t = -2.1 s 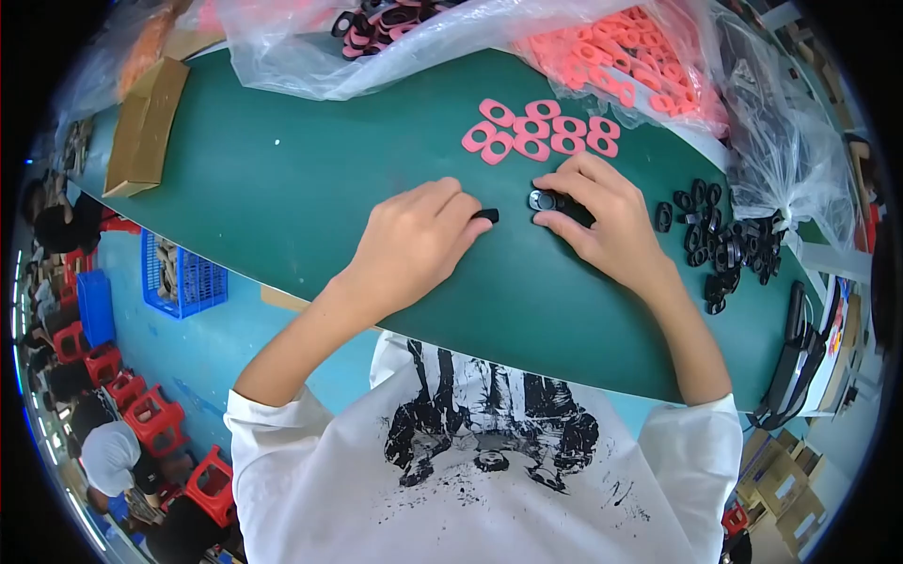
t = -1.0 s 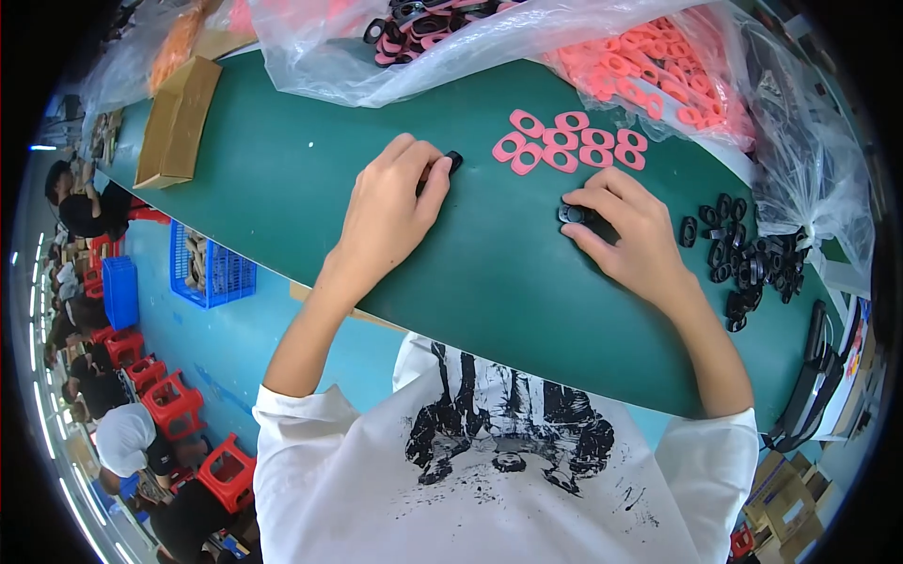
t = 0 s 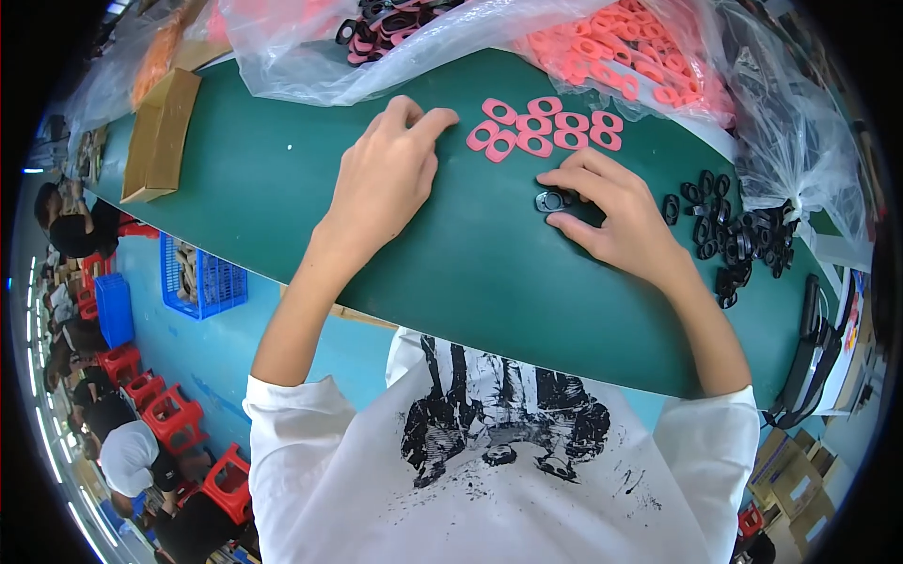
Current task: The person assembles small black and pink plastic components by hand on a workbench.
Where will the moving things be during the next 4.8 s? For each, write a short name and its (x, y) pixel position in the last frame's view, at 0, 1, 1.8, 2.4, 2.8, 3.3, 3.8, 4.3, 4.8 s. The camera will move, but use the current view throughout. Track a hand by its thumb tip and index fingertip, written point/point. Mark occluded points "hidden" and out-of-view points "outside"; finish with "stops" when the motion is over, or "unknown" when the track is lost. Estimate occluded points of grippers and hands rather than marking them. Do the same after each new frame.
black oval plastic part: (446, 140) (486, 133) (456, 187) (458, 179) (468, 187) hidden hidden hidden hidden
black oval plastic part: (552, 202) (543, 218) (512, 156) (519, 166) (555, 239) (561, 272) (419, 73) hidden hidden
pink oval ring plate: (501, 147) (501, 147) (502, 166) (530, 208) (547, 239) (564, 269) (419, 81) hidden hidden
pink oval ring plate: (533, 144) (533, 144) (533, 144) (533, 144) (533, 144) (533, 144) (533, 144) (533, 144) (561, 220)
left hand: (427, 146)/(442, 119) (484, 149)/(479, 128) (450, 204)/(442, 202) (454, 193)/(447, 179) (464, 193)/(464, 174) (549, 271)/(562, 250) (414, 100)/(460, 53) (528, 142)/(546, 123) (538, 227)/(551, 213)
right hand: (560, 218)/(551, 180) (557, 233)/(538, 190) (532, 164)/(515, 144) (538, 179)/(524, 160) (566, 257)/(548, 203) (540, 309)/(543, 245) (653, 241)/(670, 198) (660, 225)/(654, 192) (600, 241)/(603, 192)

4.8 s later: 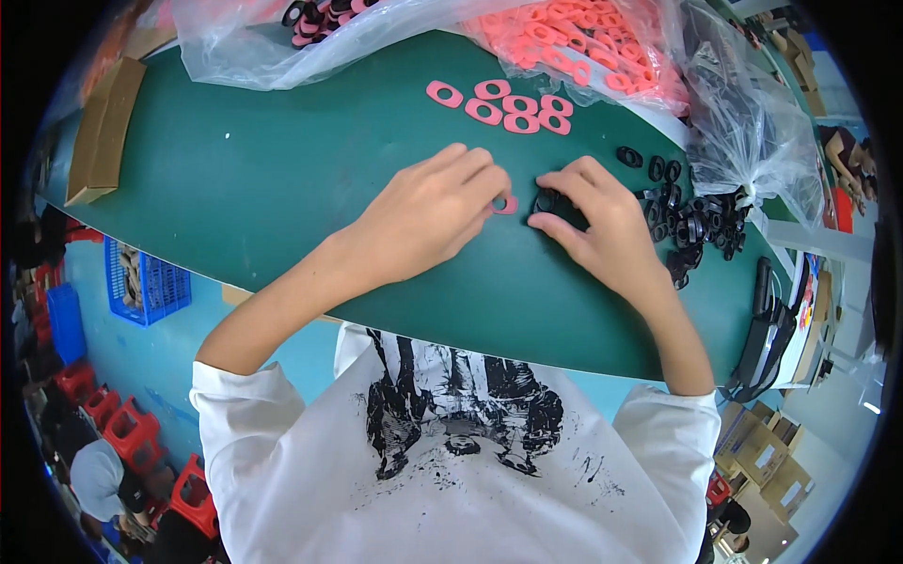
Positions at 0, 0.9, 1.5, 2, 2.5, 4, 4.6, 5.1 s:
glossy black oval frame: (547, 203) (501, 208) (506, 213) (506, 213) (506, 213) (457, 222) (443, 231) (443, 231)
black oval plastic part: (629, 157) (629, 157) (552, 154) (486, 167) (480, 159) (439, 210) hidden hidden
black oval plastic part: hidden hidden hidden hidden hidden (591, 193) (495, 110) hidden
pink oval ring plate: (502, 204) (440, 149) (482, 166) (477, 164) (471, 163) hidden hidden hidden
left hand: (478, 213)/(492, 198) (433, 161)/(442, 140) (454, 179)/(460, 148) (465, 185)/(473, 154) (458, 180)/(476, 143) (446, 229)/(444, 208) (425, 118)/(420, 108) (512, 108)/(533, 99)
right hand: (544, 225)/(547, 176) (523, 226)/(513, 215) (564, 170)/(564, 138) (498, 183)/(496, 160) (490, 174)/(492, 161) (603, 199)/(603, 188) (501, 135)/(506, 120) (480, 178)/(486, 169)

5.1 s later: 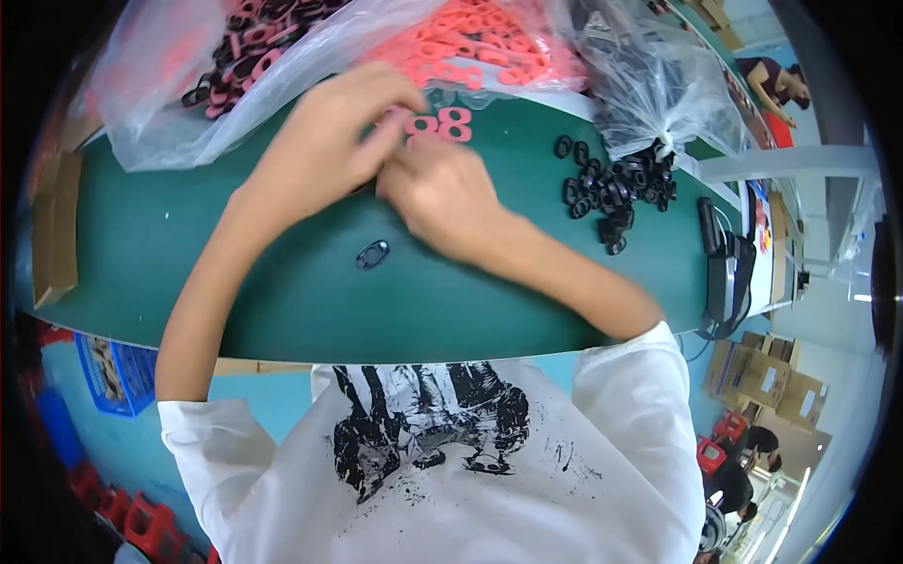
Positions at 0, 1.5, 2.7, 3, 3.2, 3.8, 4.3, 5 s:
glossy black oval frame: hidden (419, 234) (419, 234) (419, 234) (419, 234) (419, 234) (422, 223) (460, 184)
black oval plastic part: hidden (347, 118) (396, 111) (396, 108) (395, 111) (295, 183) (319, 181) (362, 180)
black oval plastic part: hidden (479, 216) (413, 136) (411, 143) (410, 142) (474, 203) (418, 227) (442, 186)
pink oval ring plate: (386, 114) (386, 114) (389, 119) (389, 121) hidden hidden hidden (365, 187)
pink oval ring plate: (419, 138) (419, 138) (409, 146) hidden hidden hidden hidden (431, 192)
left hand: (403, 124)/(420, 110) (334, 117)/(345, 105) (387, 122)/(380, 102) (385, 121)/(376, 108) (378, 122)/(370, 112) (294, 188)/(288, 169) (354, 193)/(346, 172) (369, 194)/(375, 160)
right hand: (394, 197)/(398, 187) (492, 224)/(481, 202) (432, 145)/(430, 133) (428, 153)/(425, 142) (429, 146)/(427, 137) (482, 217)/(485, 204) (428, 242)/(429, 227) (438, 217)/(442, 195)

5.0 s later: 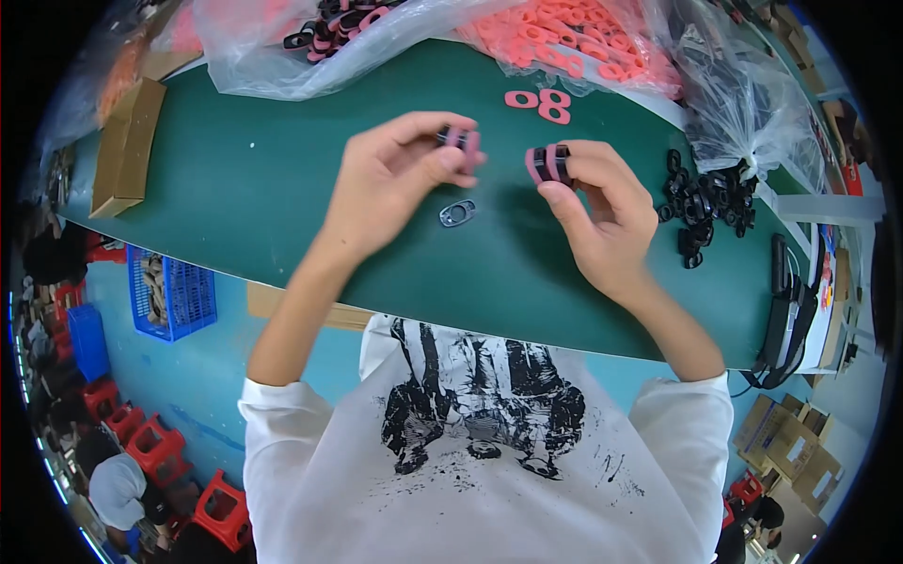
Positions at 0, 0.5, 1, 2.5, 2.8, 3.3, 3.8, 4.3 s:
black oval plastic part: hidden hidden hidden hidden hidden (596, 216) (565, 152) (549, 119)
left hand: (469, 158)/(477, 127) outside (360, 21)/(373, 1) outside outside (442, 228)/(433, 180) outside outside
right hand: (533, 193)/(540, 171) outside outside outside (708, 128)/(708, 120) (605, 224)/(610, 209) (567, 165)/(564, 140) (553, 133)/(555, 123)

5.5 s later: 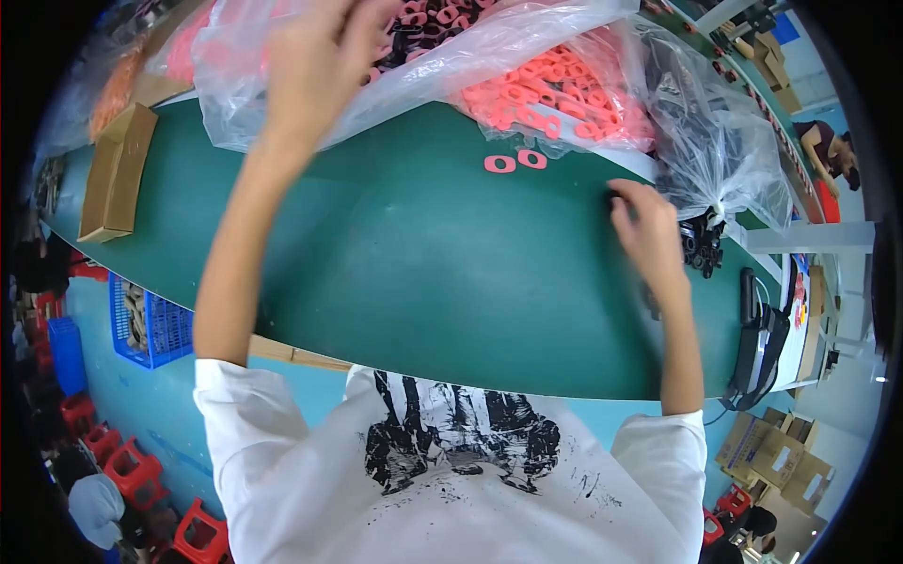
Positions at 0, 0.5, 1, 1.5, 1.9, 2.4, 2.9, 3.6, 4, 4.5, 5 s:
black oval plastic part: (614, 199) (568, 197) (558, 186) (526, 150) (534, 160) hidden hidden hidden hidden hidden hidden
black oval plastic part: hidden hidden hidden hidden hidden hidden (647, 247) (614, 239) (586, 228) (544, 202) (528, 185)
pink oval ring plate: (499, 164) (499, 164) (499, 164) (499, 164) (503, 164) (514, 194) (514, 194) (514, 194) (514, 194) (514, 194) (502, 192)
left hand: (403, 22)/(402, 16) outside outside (496, 131)/(495, 113) (499, 173)/(492, 160) (530, 174)/(533, 160) (520, 182)/(529, 178) (529, 164)/(534, 163) (532, 169)/(542, 164) (475, 2)/outside outside
right hand: (621, 205)/(620, 187) (572, 197)/(565, 180) (570, 188)/(576, 181) (540, 163)/(541, 153) (546, 176)/(545, 167) (541, 185)/(543, 177) (643, 248)/(654, 230) (615, 248)/(616, 222) (576, 247)/(580, 212) (542, 213)/(544, 191) (516, 197)/(534, 176)

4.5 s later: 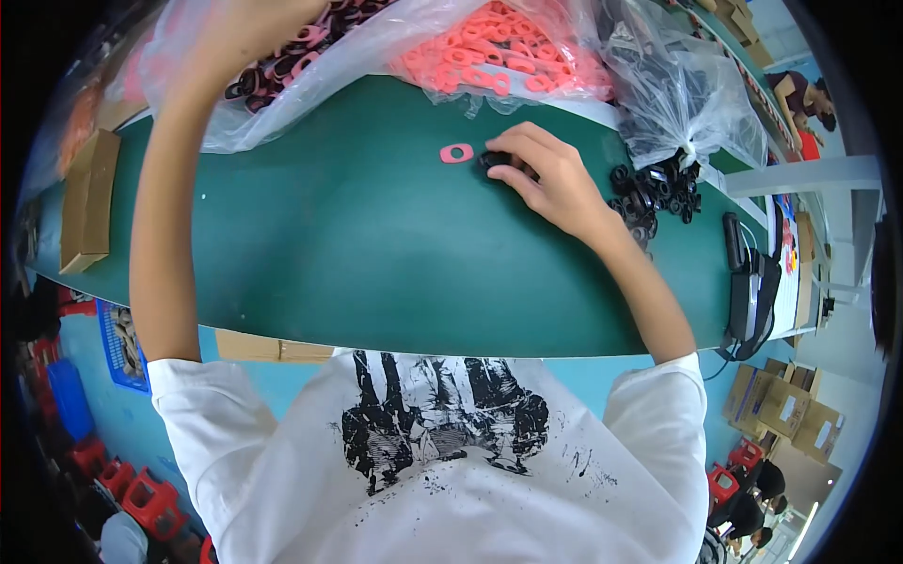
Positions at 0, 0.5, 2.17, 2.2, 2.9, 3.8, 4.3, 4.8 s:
clear bag of assembled pink and black parts: (289, 68) (289, 68) (289, 68) (289, 68) (289, 68) outside outside outside
black oval plastic part: (492, 161) (474, 147) (448, 160) (448, 161) (420, 147) hidden hidden hidden
left hand: outside outside (436, 177)/(436, 155) (438, 175)/(437, 153) (417, 159)/(426, 140) unknown
right hand: (492, 172)/(490, 149) (463, 160)/(478, 136) (460, 177)/(458, 156) (461, 178)/(457, 157) (479, 186)/(470, 163) (490, 180)/(482, 164) (617, 229)/(669, 185) (476, 5)/outside

